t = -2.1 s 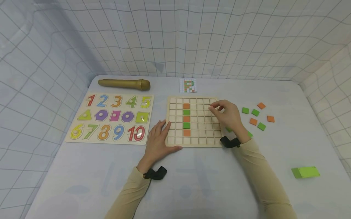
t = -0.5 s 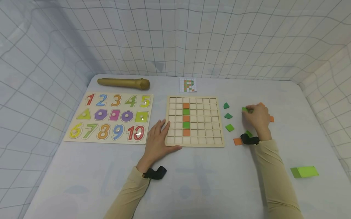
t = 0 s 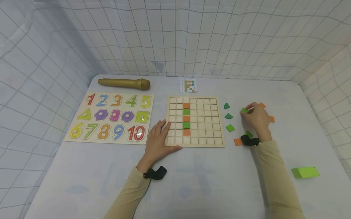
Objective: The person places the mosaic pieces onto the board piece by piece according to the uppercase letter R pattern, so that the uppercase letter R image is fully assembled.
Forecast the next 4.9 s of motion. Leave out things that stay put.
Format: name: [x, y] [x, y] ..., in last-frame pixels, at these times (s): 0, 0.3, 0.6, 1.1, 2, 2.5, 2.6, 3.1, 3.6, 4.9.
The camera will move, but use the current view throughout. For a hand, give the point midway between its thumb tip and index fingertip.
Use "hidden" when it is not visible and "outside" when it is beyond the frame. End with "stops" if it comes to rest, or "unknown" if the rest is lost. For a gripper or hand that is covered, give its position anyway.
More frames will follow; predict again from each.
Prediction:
light green square tile: [245, 111] [234, 112] [218, 115] [193, 133] [186, 140] stops
right hand: [239, 111] [230, 112] [214, 116] [189, 134] [182, 139] [182, 141] [183, 141] [184, 139] [203, 120] [224, 126]

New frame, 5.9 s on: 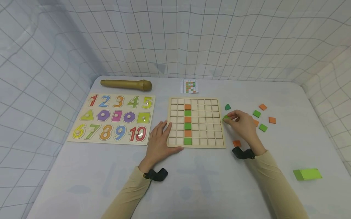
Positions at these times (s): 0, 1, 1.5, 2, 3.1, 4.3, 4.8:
light green square tile: [226, 119] [195, 107] stops
right hand: [220, 119] [190, 105] [190, 106] [190, 106] [205, 96] [261, 93] [257, 106]

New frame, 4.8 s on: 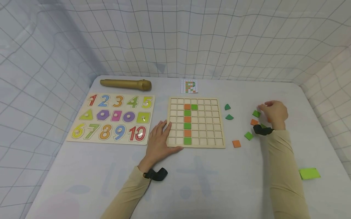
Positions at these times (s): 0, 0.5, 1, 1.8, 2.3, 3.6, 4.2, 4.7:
orange square tile: [261, 108] [261, 107] [246, 100] [203, 106] stops
right hand: [257, 105] [257, 108] [241, 101] [197, 105] [195, 106] [203, 100] [219, 99] [220, 106]

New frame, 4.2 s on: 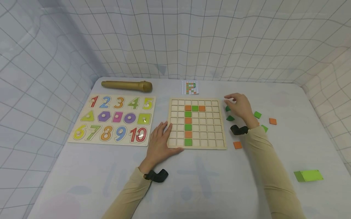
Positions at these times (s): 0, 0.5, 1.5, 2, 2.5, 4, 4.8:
dark green quarter-circle tile: [228, 109] [227, 109] [230, 110] [223, 105] [209, 107] stops
right hand: [220, 100] [221, 106] [226, 111] [217, 105] [205, 107] [204, 110] [222, 100]

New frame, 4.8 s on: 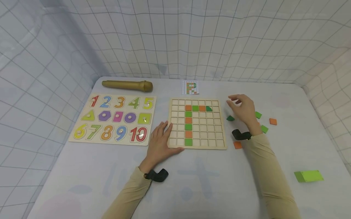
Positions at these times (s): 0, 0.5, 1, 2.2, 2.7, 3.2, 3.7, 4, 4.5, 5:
light green square tile: [258, 115] [258, 115] [258, 115] [256, 115] [232, 109] [211, 113] stops
right hand: [223, 100] [243, 99] [250, 107] [250, 115] [228, 110] [209, 113] [207, 113] stops

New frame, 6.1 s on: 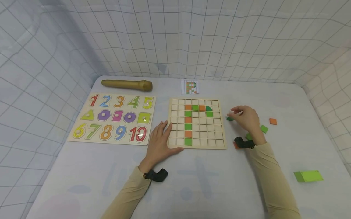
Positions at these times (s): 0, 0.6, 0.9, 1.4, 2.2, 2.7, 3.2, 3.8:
dark green quarter-circle tile: [230, 119] [230, 117] [230, 118] [227, 117] [211, 120] stops
right hand: [224, 113] [226, 119] [225, 119] [223, 118] [207, 119] stops

